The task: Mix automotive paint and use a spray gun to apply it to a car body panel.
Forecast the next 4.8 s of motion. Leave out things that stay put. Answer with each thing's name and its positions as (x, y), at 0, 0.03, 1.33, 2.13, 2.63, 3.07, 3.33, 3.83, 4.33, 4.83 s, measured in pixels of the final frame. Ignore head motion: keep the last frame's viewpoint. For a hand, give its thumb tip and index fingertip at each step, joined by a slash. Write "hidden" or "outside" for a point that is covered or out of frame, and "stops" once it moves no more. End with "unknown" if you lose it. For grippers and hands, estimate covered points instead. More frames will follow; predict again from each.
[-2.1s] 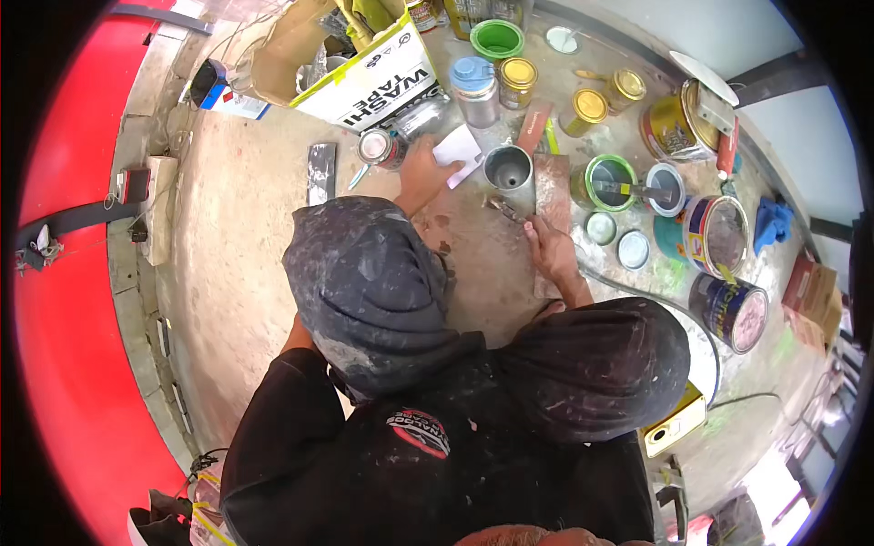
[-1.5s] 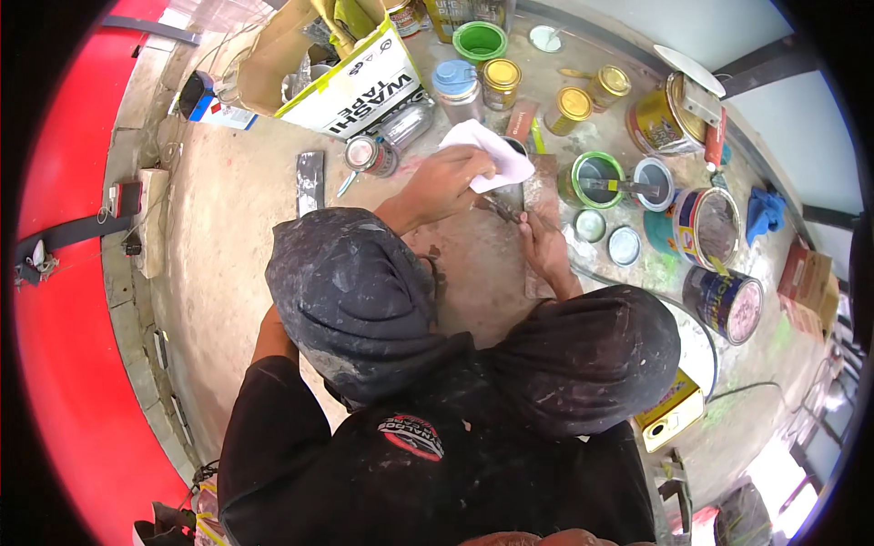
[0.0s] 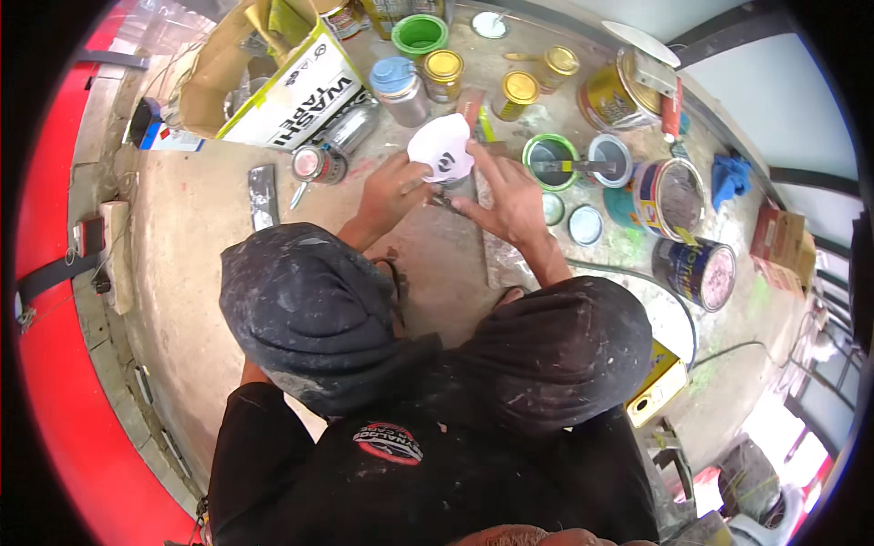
white paper paint strainer: (441, 147) (442, 147) (443, 145) (450, 142) (456, 144) stops
green paint can: (549, 162) (549, 162) (549, 162) (548, 154) (499, 157) (496, 158) (507, 167) (515, 170) stops
metal stirring blade: (576, 167) (576, 167) (577, 176) (557, 178) (501, 161) (477, 140) (466, 139) (457, 137) (450, 136) (448, 137)
air hose: (623, 272) (622, 271) (624, 272) (623, 274) (564, 268) (554, 267) stops
left hand: (434, 191)/(428, 174) (433, 189)/(427, 173) (435, 184)/(429, 170) (440, 179)/(433, 164) (446, 183)/(440, 167) stops
right hand: (464, 199)/(479, 153) (469, 198)/(490, 149) (567, 170)/(568, 168) (529, 177)/(548, 166) (534, 195)/(518, 154) (523, 185)/(505, 141) (517, 184)/(502, 144) (513, 184)/(508, 143) (508, 181)/(506, 143) (506, 183)/(499, 142)

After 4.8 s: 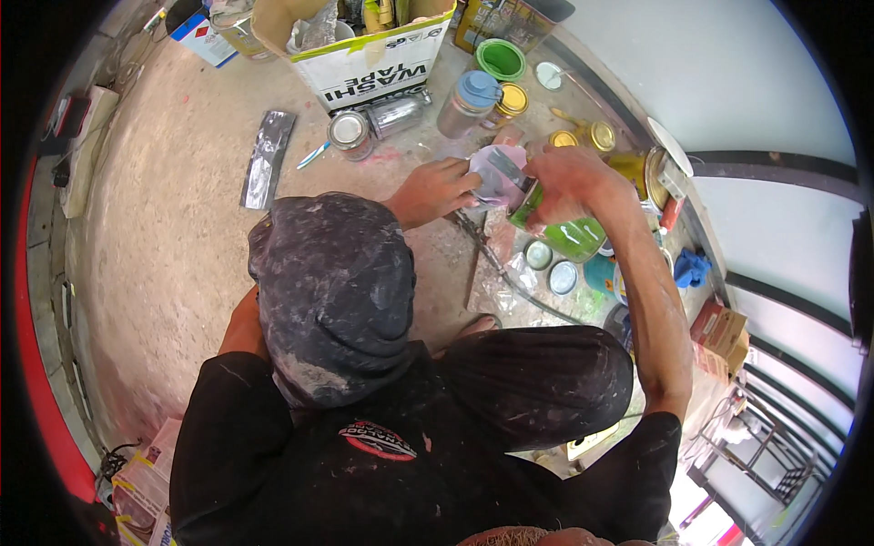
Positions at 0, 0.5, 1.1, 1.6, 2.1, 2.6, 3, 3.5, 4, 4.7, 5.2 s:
white paper paint strainer: (496, 176) (495, 175) (490, 176) (483, 178) (493, 173) (486, 173) (480, 173) (484, 170) (479, 170) (499, 168) (511, 168)
spray gun with metal cup: (468, 216) (468, 215) (466, 217) (463, 218) (465, 215) (466, 209) (463, 209) (469, 209) (468, 211) (468, 193) (476, 195)
green paint can: (560, 222) (559, 222) (553, 214) (546, 211) (533, 201) (565, 218) (578, 206) (587, 191) stops
metal stirring blade: (508, 168) (506, 167) (492, 160) (484, 160) (544, 198) (562, 245) (564, 221) (568, 204) (568, 204) (568, 204) hidden
air hose: (544, 308) (544, 308) (541, 305) (538, 304) (540, 302) (551, 304) (590, 322) (590, 322) (596, 327) stops
left hand: (474, 204)/(472, 185) (474, 203)/(471, 183) (474, 203)/(474, 186) (474, 204)/(474, 185) (473, 206)/(470, 187) (462, 208)/(464, 188) (460, 206)/(461, 184) (468, 208)/(465, 183) (468, 204)/(465, 148) (479, 217)/(481, 169) (484, 223)/(487, 171)
right hand: (539, 225)/(540, 187) (538, 223)/(534, 188) (534, 212)/(530, 180) (527, 210)/(525, 180) (550, 246)/(544, 208) (539, 250)/(555, 227) (536, 217)/(557, 209) (538, 240)/(556, 232) (488, 174)/(502, 171) (517, 176)/(518, 178) (531, 178)/(532, 181)

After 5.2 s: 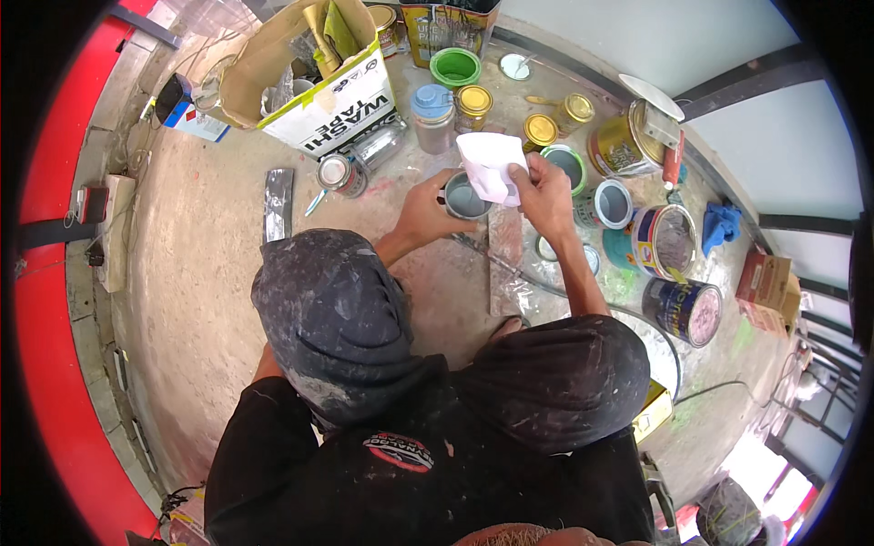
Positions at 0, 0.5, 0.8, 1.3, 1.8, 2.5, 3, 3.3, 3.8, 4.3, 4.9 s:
white paper paint strainer: (492, 167) (493, 181) (483, 187) (486, 181) (493, 178) (497, 176) (502, 172) (493, 179) (499, 174) (511, 174) (586, 166)
spray gun with metal cup: (464, 202) (465, 207) (461, 211) (464, 210) (466, 206) (465, 205) (469, 204) (464, 205) (465, 206) (471, 206) (445, 214)
air hose: (615, 308) (631, 315) (629, 315) (628, 313) (627, 314) (627, 313) (627, 315) (625, 312) (623, 310) (628, 312) (635, 310)
left hand: (478, 226)/(470, 176) (482, 225)/(474, 173) (482, 228)/(472, 175) (478, 229)/(470, 178) (477, 229)/(472, 176) (480, 229)/(472, 175) (476, 228)/(472, 178) (475, 229)/(471, 178) (477, 231)/(473, 178) (479, 232)/(474, 179) (462, 238)/(453, 188)
right hand: (512, 170)/(517, 173) (522, 172)/(529, 172) (514, 174)/(521, 174) (515, 173)/(523, 171) (520, 174)/(525, 178) (519, 174)/(529, 183) (521, 172)/(522, 178) (515, 175)/(517, 179) (516, 177)/(518, 183) (531, 174)/(534, 179) (606, 188)/(613, 185)

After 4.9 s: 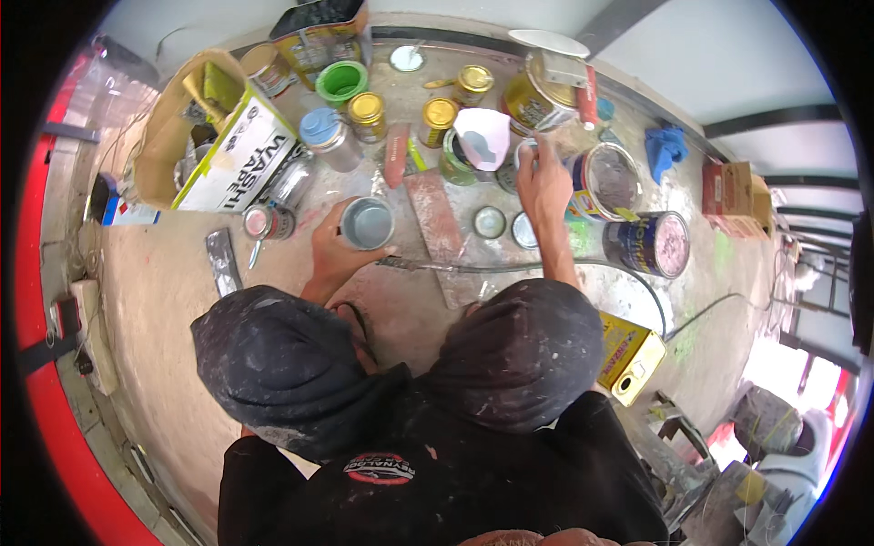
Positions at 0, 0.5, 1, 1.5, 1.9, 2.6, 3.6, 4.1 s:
spray gun with metal cup: (366, 229) (319, 196) (282, 191) (305, 192) (309, 190) (354, 160) (365, 186) (375, 173)
yellow thinner tin: (628, 358) (628, 358) (625, 353) (698, 328) (733, 189) (684, 177) (676, 163) (676, 163)
round spray cup lid: (489, 221) (489, 221) (489, 221) (489, 221) (489, 221) (489, 221) (495, 203) (373, 157)
air hose: (587, 263) (601, 270) (628, 265) (612, 262) (635, 269) (574, 245) (522, 268) (525, 277)
left hand: (390, 246)/(366, 201) (339, 217)/(321, 161) (294, 211)/(268, 154) (321, 215)/(307, 160) (331, 216)/(315, 154) (361, 207)/(339, 126) (377, 222)/(363, 147) (384, 204)/(371, 133)
right hand: (522, 149)/(530, 144) (498, 282)/(501, 270) (619, 345)/(671, 339) (712, 332)/(757, 305) (741, 182)/(769, 169) (678, 155)/(702, 151) (485, 220)/(478, 176) (381, 183)/(376, 131)

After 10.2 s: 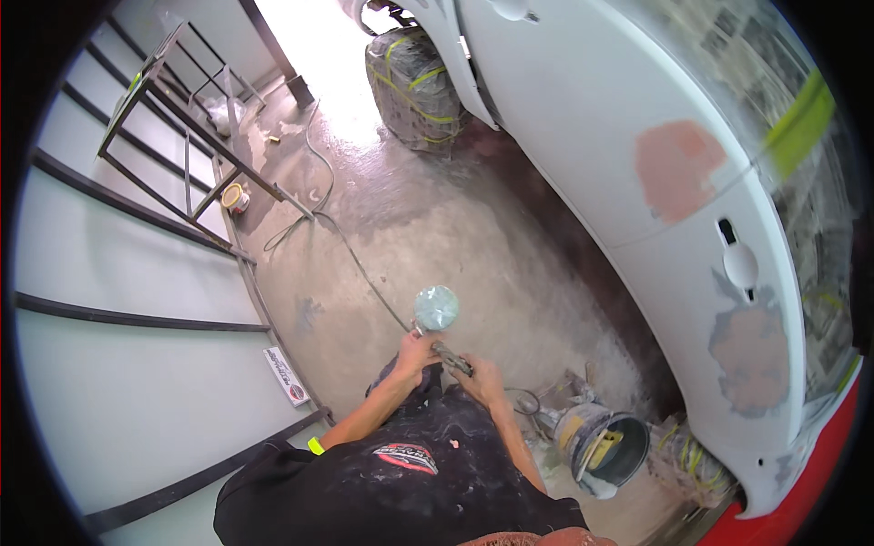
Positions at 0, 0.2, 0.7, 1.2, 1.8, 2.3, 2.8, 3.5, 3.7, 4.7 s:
spray gun with metal cup: (436, 325) (429, 297) (415, 188) (407, 103) (369, 63) (371, 68) (380, 75) (370, 52) (351, 46) (300, 137)
round spray cup lid: (436, 307) (431, 280) (427, 177) (429, 92) (385, 55) (386, 64) (395, 71) (380, 48) (356, 43) (291, 144)
air hose: (369, 280) (352, 254) (317, 194) (300, 131) (294, 73) (301, 68) (356, 96) (349, 58) (331, 48) (360, 115)
left hand: (441, 334)/(443, 335) (434, 305)/(435, 307) (403, 190)/(395, 203) (358, 133)/(360, 146) (328, 119)/(326, 126) outside outside outside outside (326, 70)/(333, 72)
right hand: (452, 373)/(459, 355) (441, 343)/(450, 321) (398, 219)/(404, 212) (385, 112)/(387, 122) (346, 75)/(349, 79) (349, 73)/(352, 77) (358, 78)/(360, 85) (352, 55)/(355, 59) (338, 47)/(340, 51) (312, 124)/(314, 128)

